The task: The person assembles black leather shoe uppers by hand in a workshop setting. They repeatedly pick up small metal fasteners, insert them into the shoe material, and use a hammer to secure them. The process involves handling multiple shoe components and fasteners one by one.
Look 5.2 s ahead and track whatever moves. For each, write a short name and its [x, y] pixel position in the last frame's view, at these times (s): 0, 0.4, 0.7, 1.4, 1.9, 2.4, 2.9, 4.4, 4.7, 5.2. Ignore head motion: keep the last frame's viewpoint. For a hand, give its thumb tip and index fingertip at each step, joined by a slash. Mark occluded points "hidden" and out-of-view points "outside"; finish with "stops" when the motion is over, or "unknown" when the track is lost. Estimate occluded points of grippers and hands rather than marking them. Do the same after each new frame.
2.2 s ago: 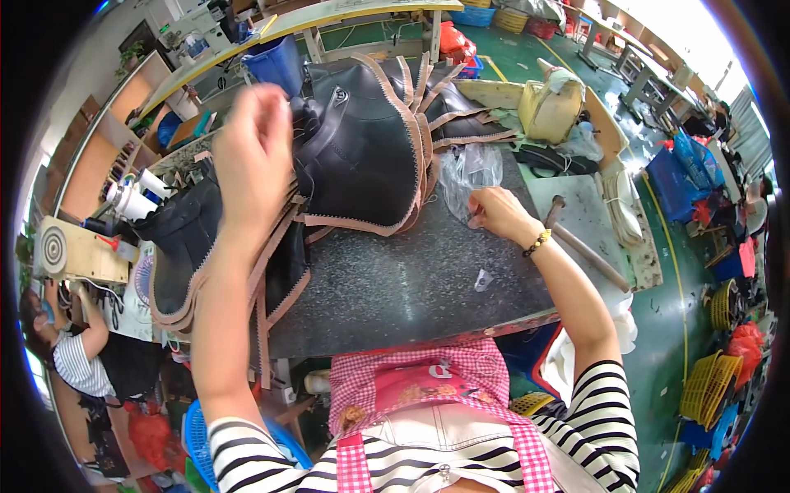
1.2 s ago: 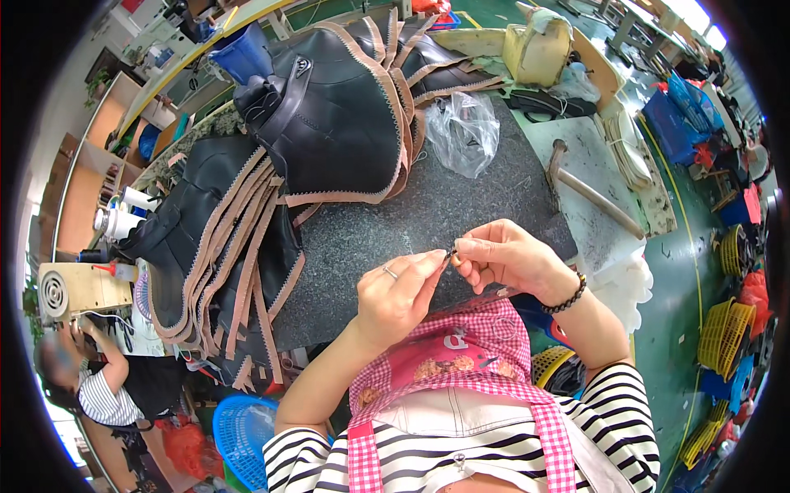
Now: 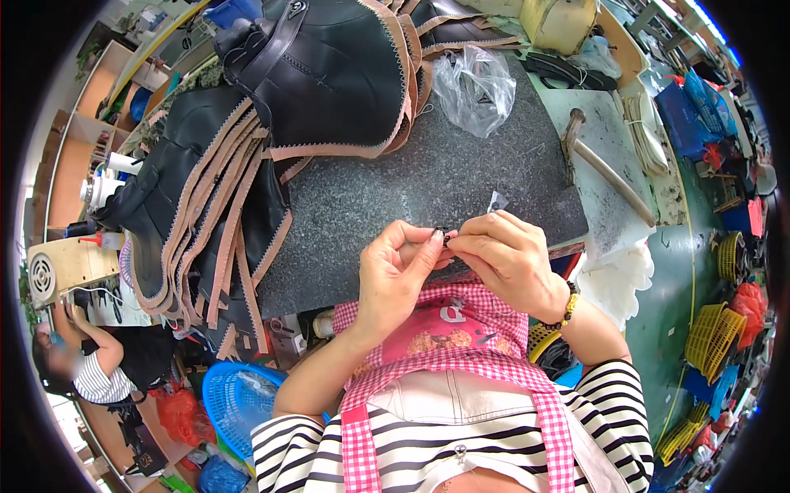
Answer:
small metal buckle fastener: [444, 237] [448, 240] [447, 233] [456, 255] [476, 233] [492, 213] [391, 282] [409, 296] [430, 301] [418, 304]
black leather shoe upper: [170, 166] [170, 166] [170, 166] [170, 166] [170, 166] [154, 186] [373, 259] [396, 265] [410, 259] [409, 260]
left hand: [435, 239]/[436, 237] [443, 246]/[441, 243] [442, 241]/[441, 239] [451, 256]/[453, 255] [159, 190]/[132, 181] [111, 208]/[97, 209] [357, 266]/[341, 263] [401, 295]/[390, 278] [397, 298]/[386, 263] [413, 315]/[409, 296]
right hand: [462, 254]/[458, 244] [471, 264]/[464, 246] [462, 257]/[459, 243] [470, 282]/[468, 264] [470, 220]/[478, 211] [494, 210]/[484, 186] [408, 290]/[399, 273] [419, 295]/[418, 281] [430, 301]/[431, 281] [428, 304]/[427, 291]

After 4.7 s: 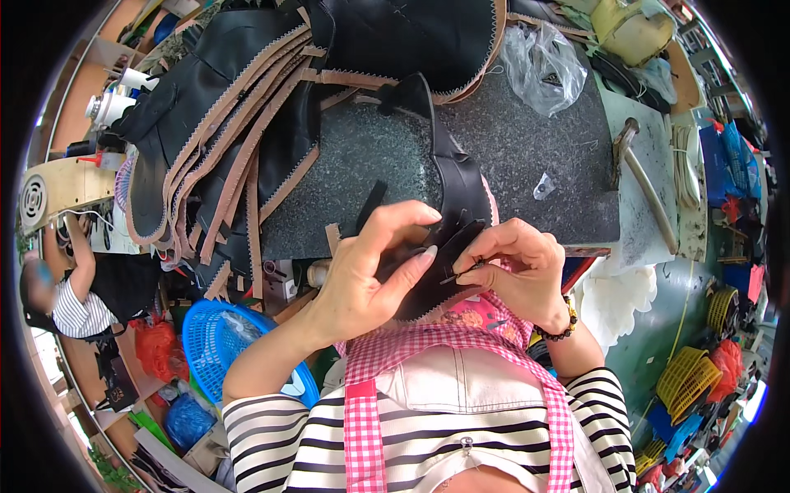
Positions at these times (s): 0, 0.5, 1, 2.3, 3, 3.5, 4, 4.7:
small metal buckle fastener: [464, 272] [452, 273] [453, 278] [464, 270] [458, 264] [459, 249] [468, 245] [468, 255]
left hand: [430, 262]/[429, 220] [445, 285]/[445, 262] [439, 287]/[434, 240] [438, 287]/[438, 267] [448, 276]/[435, 264] [445, 271]/[438, 253] [443, 269]/[448, 248] [448, 277]/[450, 259]
right hand: [462, 272]/[471, 251] [461, 275]/[467, 261] [462, 278]/[473, 256] [473, 278]/[478, 267] [467, 268]/[466, 256] [468, 254]/[469, 239] [477, 254]/[479, 237] [474, 266]/[477, 252]

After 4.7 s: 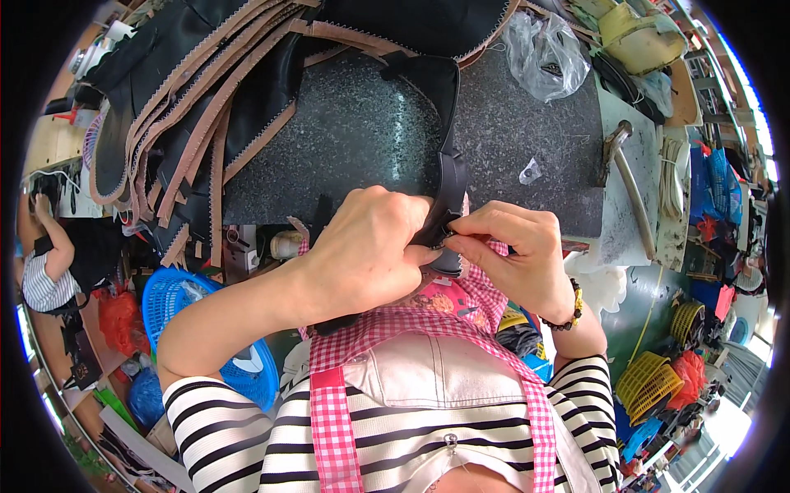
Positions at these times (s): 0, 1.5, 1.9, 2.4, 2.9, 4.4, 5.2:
black leather shoe upper: [442, 203] [471, 202] [461, 190] [473, 207] [420, 141] [404, 159] [406, 153]
left hand: [424, 254]/[427, 234] [424, 237]/[421, 231] [417, 248]/[454, 204] [432, 261]/[467, 222] [425, 185]/[434, 158] [424, 189]/[435, 172] [418, 197]/[433, 176]
right hand: [453, 244]/[458, 229] [499, 221]/[502, 206] [503, 255]/[510, 235] [507, 264]/[521, 252] [491, 186]/[507, 132] [459, 194]/[473, 187] [454, 198]/[472, 185]

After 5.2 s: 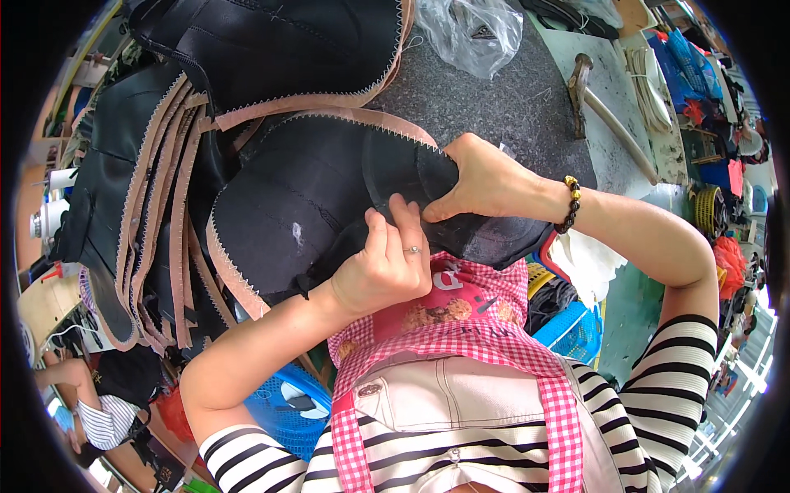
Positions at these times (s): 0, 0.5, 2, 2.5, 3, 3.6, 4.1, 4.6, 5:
black leather shoe upper: [370, 191] [373, 192] [378, 174] [374, 180] [387, 173] [374, 175] [371, 182] [374, 172] [506, 92]
hammer: [614, 123] [614, 123] [617, 134] [505, 180] [508, 255] [508, 211] [484, 221] [500, 208] [602, 88]
left hand: [399, 231]/[405, 206] [400, 232]/[406, 204] [387, 248]/[406, 211] [393, 247]/[410, 209] [400, 243]/[409, 209] [389, 254]/[398, 218] [390, 256]/[398, 228] [388, 252]/[391, 230] [425, 60]/[422, 33]
right hand: [435, 217]/[449, 191] [443, 213]/[452, 190] [592, 116]/[586, 115] [477, 193]/[473, 186] [482, 258]/[497, 245] [475, 234]/[487, 207] [465, 229]/[474, 201] [451, 230]/[468, 210] [587, 80]/[598, 80]

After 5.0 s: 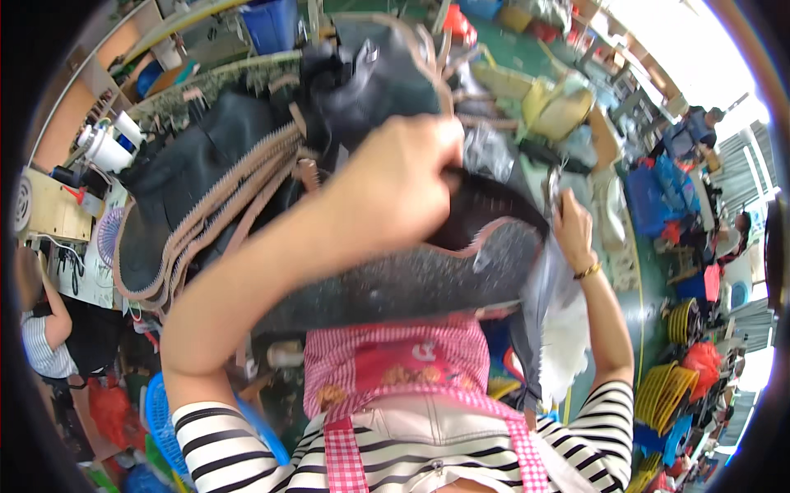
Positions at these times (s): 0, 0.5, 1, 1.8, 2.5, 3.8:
small metal buckle fastener: hidden [343, 45] [364, 50] stops
black leather shoe upper: [484, 210] [338, 104] [374, 103] stops
hammer: [559, 210] [566, 233] stops
small metal buckle fastener: hidden hidden [479, 163] [436, 306] hidden hidden
left hand: [442, 183]/[444, 168] [309, 52]/[307, 53] [466, 218]/[467, 196] [430, 287]/[431, 295] [408, 309]/[406, 313] [375, 324]/[385, 321]
right hand: [549, 204]/[557, 204] [486, 187]/[476, 175] [498, 174]/[497, 161] [445, 315]/[444, 298] [442, 327]/[443, 317] [400, 338]/[415, 334]

